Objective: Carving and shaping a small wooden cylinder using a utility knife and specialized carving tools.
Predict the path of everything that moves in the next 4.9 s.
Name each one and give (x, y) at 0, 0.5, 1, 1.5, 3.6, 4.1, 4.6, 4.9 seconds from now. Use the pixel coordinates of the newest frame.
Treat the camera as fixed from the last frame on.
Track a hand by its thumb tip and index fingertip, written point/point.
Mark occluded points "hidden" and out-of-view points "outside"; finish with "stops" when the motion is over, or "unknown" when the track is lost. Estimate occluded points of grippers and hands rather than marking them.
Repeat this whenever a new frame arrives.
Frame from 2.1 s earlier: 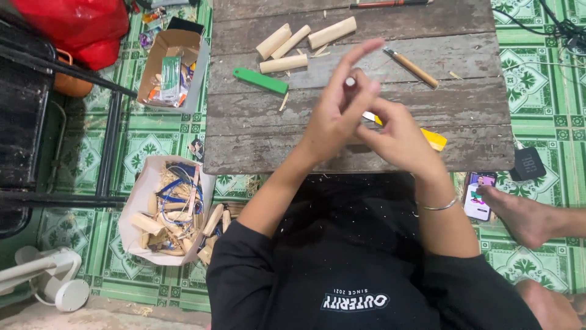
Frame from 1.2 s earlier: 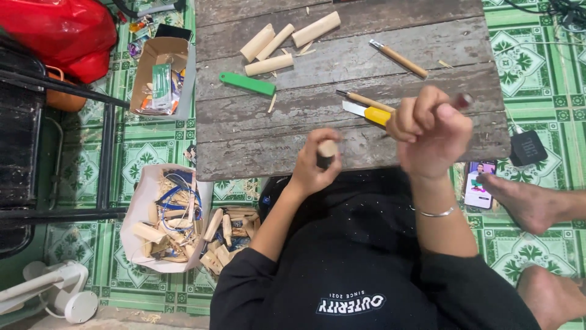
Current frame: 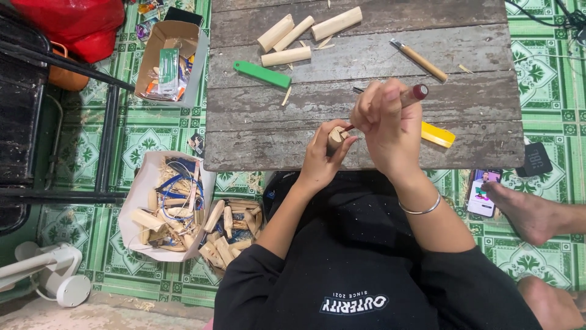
clear screwdriver with red cap: (405, 98) (376, 104) (349, 88) (349, 77) (338, 97) (333, 100) stops
wooden-handled carving chisel: (358, 91) (358, 91) (358, 91) (358, 91) hidden hidden (381, 48) (382, 38)
left hand: (356, 138)/(349, 122) (346, 141)/(342, 121) (370, 101)/(370, 75) (358, 87)/(366, 79) (368, 99)/(352, 113) (364, 97)/(345, 116) (364, 90)/(343, 117) (363, 96)/(346, 112)
right hand: (395, 83)/(378, 117) (352, 91)/(349, 124) (318, 100)/(329, 117) (328, 86)/(327, 93) outside/(358, 26) unknown

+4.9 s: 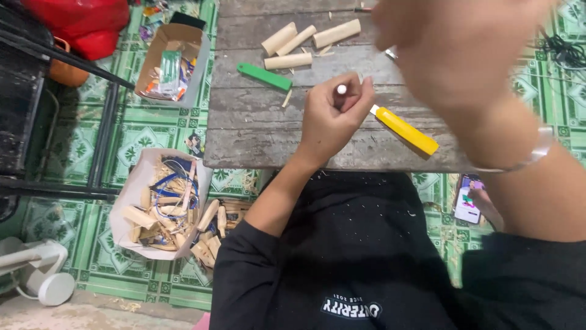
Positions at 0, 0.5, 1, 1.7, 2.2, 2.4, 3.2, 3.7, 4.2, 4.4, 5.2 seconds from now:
clear screwdriver with red cap: (341, 93) (345, 93) (343, 96) (337, 93) (333, 90) (334, 91) (336, 96) (338, 100) (356, 91) (363, 87) (374, 90)
wooden-handled carving chisel: (394, 36) (403, 1) (394, 6) (381, 13) (367, 9) (352, 27) (372, 34) (385, 87) (429, 92) stops
left hand: (369, 93)/(353, 108) (364, 102)/(350, 112) (371, 94)/(352, 114) (365, 99)/(356, 99) (361, 99)/(351, 108) (363, 100)/(350, 110) (364, 104)/(345, 114) (363, 90)/(345, 117) (362, 124)/(347, 102) (358, 151)/(334, 106) (348, 144)/(342, 128)
right hand: (364, 3)/(370, 22) (334, 17)/(364, 48) outside/(389, 27) (329, 24)/(365, 65) (330, 21)/(367, 57) (361, 77)/(356, 77) (314, 40)/(353, 74) (385, 98)/(387, 87) (327, 92)/(319, 98) (348, 81)/(339, 95) (351, 72)/(362, 119)

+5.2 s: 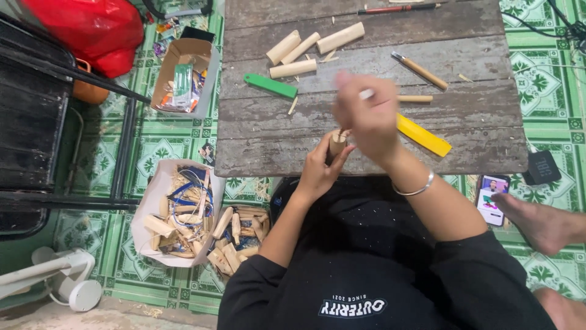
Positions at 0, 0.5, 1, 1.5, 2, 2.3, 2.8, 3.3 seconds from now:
small wooden cylinder: (337, 144) (328, 144) (333, 140) (336, 146) (327, 143) stops
clear screwdriver with red cap: (364, 96) (413, 123) (453, 145) (380, 86) (377, 75) stops
yellow utility knife: (416, 132) (416, 132) (416, 132) (416, 132) (395, 133) (385, 147) (345, 163) (344, 165)
left hand: (350, 149)/(343, 133) (345, 145)/(340, 131) (334, 145)/(326, 122) (340, 147)/(330, 127) (332, 140)/(331, 119) (345, 151)/(332, 115) (348, 155)/(330, 117) (348, 157)/(329, 117)
right hand: (339, 81)/(354, 125) (526, 180)/(506, 182) (453, 144)/(459, 137) (412, 123)/(420, 100) (401, 158)/(416, 145) (395, 168)/(396, 157) (355, 180)/(342, 177) (353, 182)/(342, 179)

